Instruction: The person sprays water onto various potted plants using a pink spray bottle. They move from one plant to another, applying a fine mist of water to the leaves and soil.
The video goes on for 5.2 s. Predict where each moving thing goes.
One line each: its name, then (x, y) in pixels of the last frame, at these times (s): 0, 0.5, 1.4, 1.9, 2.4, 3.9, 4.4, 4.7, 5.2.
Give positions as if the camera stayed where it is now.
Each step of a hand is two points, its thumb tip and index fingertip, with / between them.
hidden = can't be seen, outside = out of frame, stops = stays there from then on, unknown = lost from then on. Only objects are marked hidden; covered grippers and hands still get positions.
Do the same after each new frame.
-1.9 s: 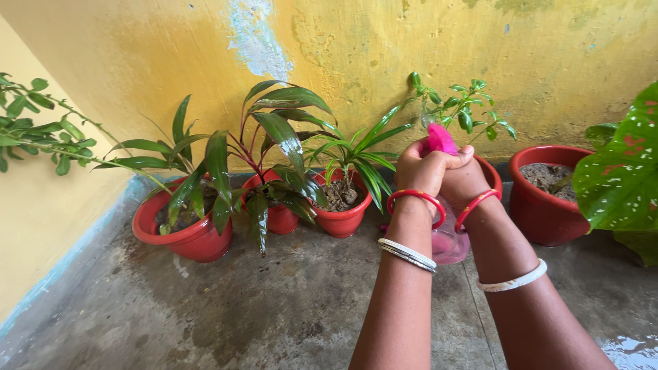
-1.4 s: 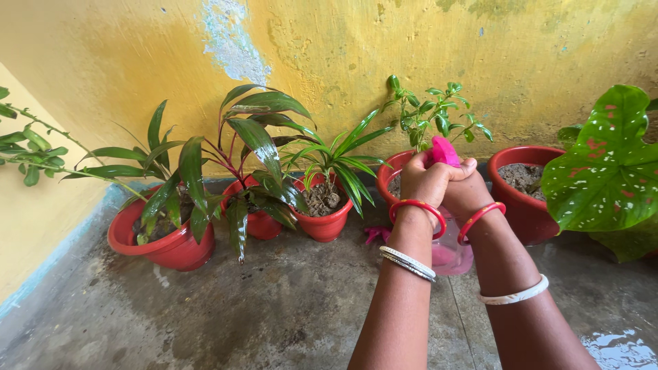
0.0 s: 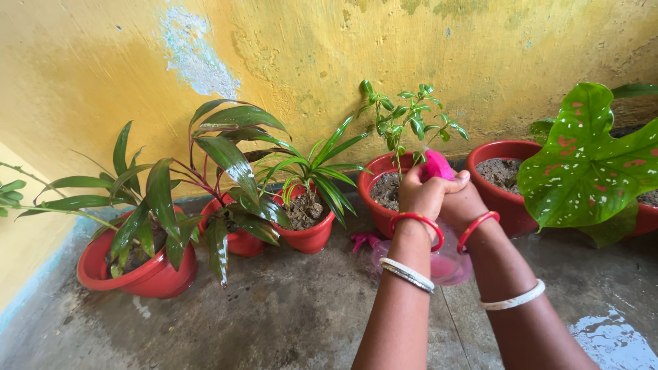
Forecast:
pink spray bottle: (444, 226) (459, 222) (464, 224) (455, 216) (470, 217) (474, 221) (510, 224) (548, 225) (587, 236)
left hand: (465, 176)/(445, 167) (484, 175)/(464, 161) (493, 176)/(470, 168) (479, 169)/(467, 164) (498, 174)/(482, 162) (500, 169)/(480, 158) (547, 172)/(526, 153) (597, 177)/(574, 159) (639, 187)/(621, 167)
right hand: (422, 192)/(423, 188) (437, 191)/(439, 181) (438, 196)/(441, 182) (433, 187)/(434, 170) (448, 191)/(452, 177) (446, 189)/(449, 178) (482, 190)/(485, 174) (523, 179)/(533, 162) (556, 191)/(564, 176)

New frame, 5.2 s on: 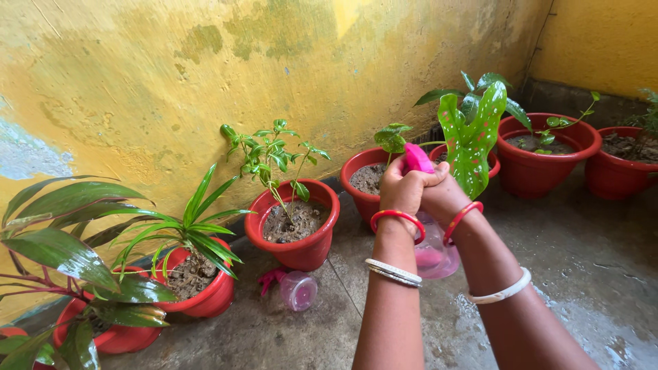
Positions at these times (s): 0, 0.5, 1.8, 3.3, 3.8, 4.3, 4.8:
pink spray bottle: (428, 217) (428, 203) (444, 206) (462, 217) (492, 207) (494, 200) (548, 209)
left hand: (442, 170)/(429, 156) (447, 154)/(428, 144) (464, 144)/(440, 135) (491, 170)/(466, 153) (527, 159)/(498, 143) (532, 154)/(508, 138) (595, 163)/(571, 147)
right hand: (398, 187)/(401, 171) (399, 174)/(401, 157) (412, 172)/(408, 150) (435, 185)/(439, 167) (461, 173)/(471, 136) (478, 160)/(486, 131) (524, 168)/(535, 144)

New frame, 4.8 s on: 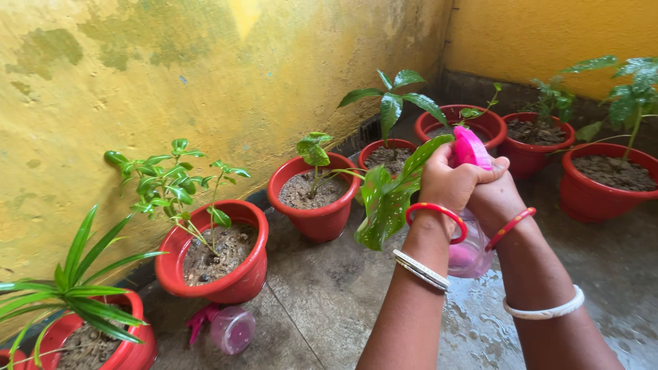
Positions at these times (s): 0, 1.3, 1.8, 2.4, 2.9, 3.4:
pink spray bottle: (468, 209) (472, 208) (480, 207) (510, 210) (542, 212) (535, 209)
left hand: (501, 162)/(479, 145) (506, 160)/(483, 141) (522, 168)/(503, 145) (555, 169)/(534, 141) (592, 166)/(571, 145) (582, 162)/(565, 139)
right hand: (442, 170)/(449, 143) (448, 172)/(451, 155) (461, 171)/(470, 152) (490, 168)/(497, 148) (521, 171)/(529, 153) (514, 166)/(518, 148)

